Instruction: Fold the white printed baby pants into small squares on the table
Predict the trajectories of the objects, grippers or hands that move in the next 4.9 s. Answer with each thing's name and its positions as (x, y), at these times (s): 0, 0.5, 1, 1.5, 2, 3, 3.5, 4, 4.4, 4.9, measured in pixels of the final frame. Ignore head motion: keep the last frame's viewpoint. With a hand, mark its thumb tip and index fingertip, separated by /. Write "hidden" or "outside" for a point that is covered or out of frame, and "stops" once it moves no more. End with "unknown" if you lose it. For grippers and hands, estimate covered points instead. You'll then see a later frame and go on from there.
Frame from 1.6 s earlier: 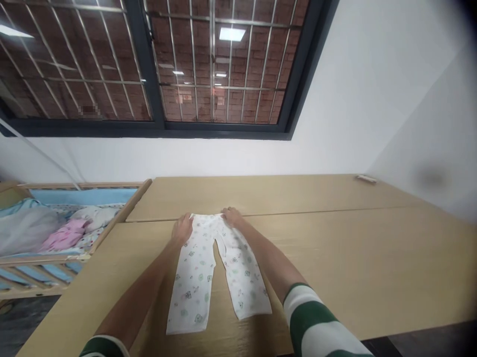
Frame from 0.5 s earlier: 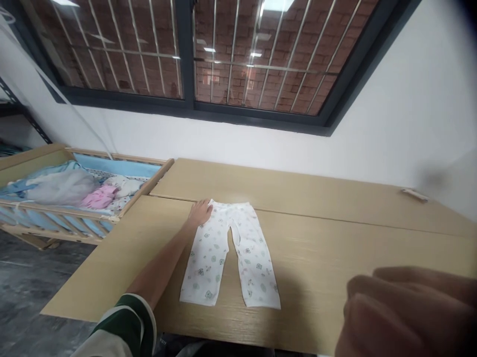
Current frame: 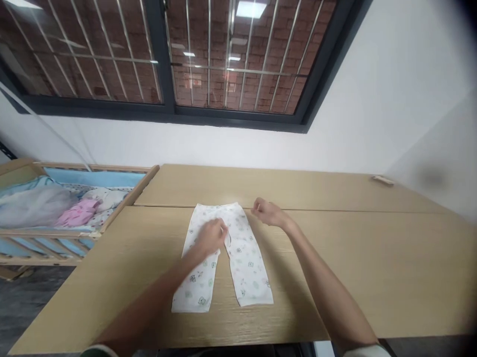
white printed baby pants: (226, 245) (221, 245) (199, 256) (195, 251) (195, 251) (206, 247) (207, 260) (209, 277) (212, 253) (213, 243)
right hand: (253, 211)/(255, 211) (236, 203)/(239, 205) (203, 201)/(202, 196) (159, 263)/(153, 242) (191, 235)/(187, 222) (206, 275)/(201, 258) unknown

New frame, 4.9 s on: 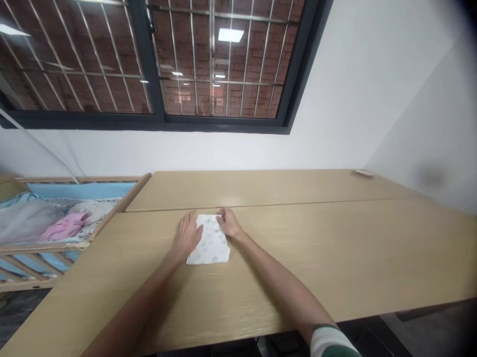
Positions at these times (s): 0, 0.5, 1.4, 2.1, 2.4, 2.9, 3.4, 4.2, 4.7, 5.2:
white printed baby pants: (209, 241) (210, 236) (209, 243) (212, 223) (211, 224) (210, 222) (210, 223) (211, 224) (215, 233) (215, 230)
left hand: (204, 225)/(200, 216) (220, 278)/(210, 268) (190, 263)/(196, 261) (204, 220)/(198, 208) (202, 226)/(203, 220) (203, 232)/(204, 217) (210, 238)/(207, 218) (208, 239)/(209, 222) (203, 229)/(206, 226) (208, 232)/(204, 223)
right hand: (219, 216)/(219, 211) (189, 264)/(178, 254) (213, 228)/(210, 227) (221, 221)/(221, 220) (225, 219)/(228, 211) (216, 233)/(215, 215) (215, 233)/(214, 215) (217, 238)/(217, 217) (221, 231)/(222, 221) (225, 223)/(234, 213)

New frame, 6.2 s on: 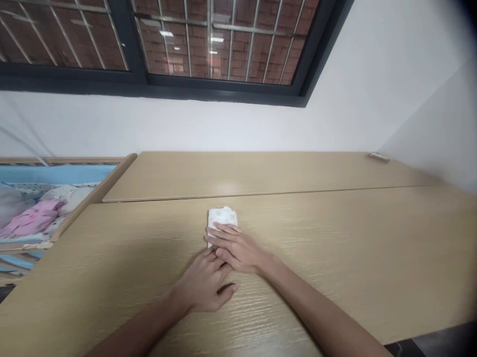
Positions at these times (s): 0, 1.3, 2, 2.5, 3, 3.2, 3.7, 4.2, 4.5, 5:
white printed baby pants: (222, 225) (222, 230) (224, 230) (222, 232) (223, 242) (223, 244) (220, 247) (217, 248) (218, 250) (213, 248)
left hand: (236, 285)/(237, 268) (227, 268)/(235, 260) (225, 266)/(236, 260) (221, 254)/(225, 249) (219, 256)/(223, 253) (215, 256)/(223, 252) (209, 239)/(214, 234) (203, 229)/(205, 231) (203, 232)/(205, 231) (196, 224)/(198, 226)
right hand: (217, 250)/(205, 238) (228, 230)/(226, 211) (229, 231)/(227, 212) (229, 231)/(228, 216) (232, 226)/(234, 228) (232, 226)/(236, 230) (231, 226)/(235, 232) (232, 226)/(233, 233) (233, 226)/(231, 230) (233, 227)/(230, 230)

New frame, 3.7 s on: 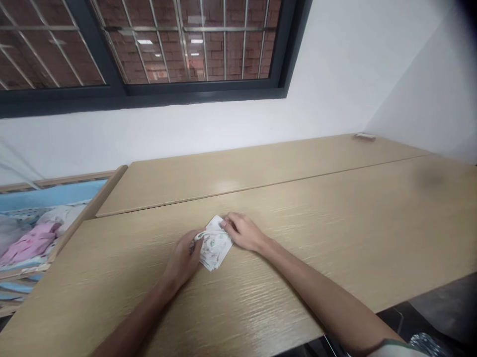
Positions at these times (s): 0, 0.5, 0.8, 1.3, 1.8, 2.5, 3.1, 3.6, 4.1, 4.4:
left hand: (202, 237)/(207, 232) (194, 229)/(198, 231) (194, 231)/(198, 230) (186, 224)/(189, 226) unknown
right hand: (222, 221)/(227, 227) (223, 222)/(226, 228) (224, 222)/(224, 226) (225, 223)/(223, 226) (223, 224)/(224, 227) (224, 224)/(221, 226) (223, 226)/(220, 226) (223, 219)/(223, 220) (219, 229)/(218, 228) (220, 235)/(220, 232)

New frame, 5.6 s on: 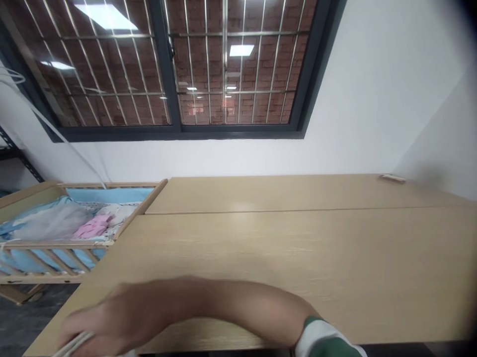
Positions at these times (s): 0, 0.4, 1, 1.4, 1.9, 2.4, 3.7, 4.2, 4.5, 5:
white printed baby pants: hidden (202, 277) (229, 257) (232, 261) (229, 256) (210, 257) (204, 254) (204, 254) (216, 278) (217, 252)

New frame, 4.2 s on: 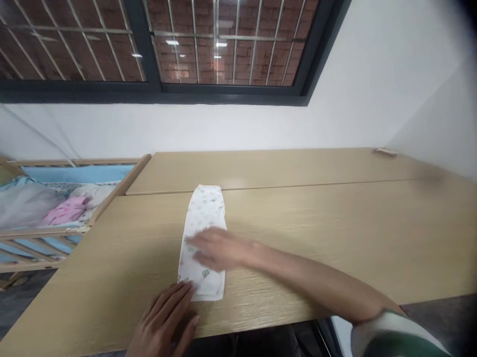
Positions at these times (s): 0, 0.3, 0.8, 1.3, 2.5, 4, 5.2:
white printed baby pants: (203, 236) (216, 269) (215, 237) (220, 231) (218, 214) (219, 208) (219, 209)
left hand: (194, 314)/(197, 286) outside/(214, 346) (195, 212)/(196, 205) (220, 242)/(214, 225) (204, 208)/(202, 208) (216, 227)/(211, 204) (211, 220)/(212, 212)
right hand: (195, 255)/(186, 242) (237, 349)/(219, 333) (220, 207)/(218, 199) (210, 212)/(206, 200) (226, 217)/(224, 217) (222, 218)/(230, 198) (231, 222)/(225, 203)

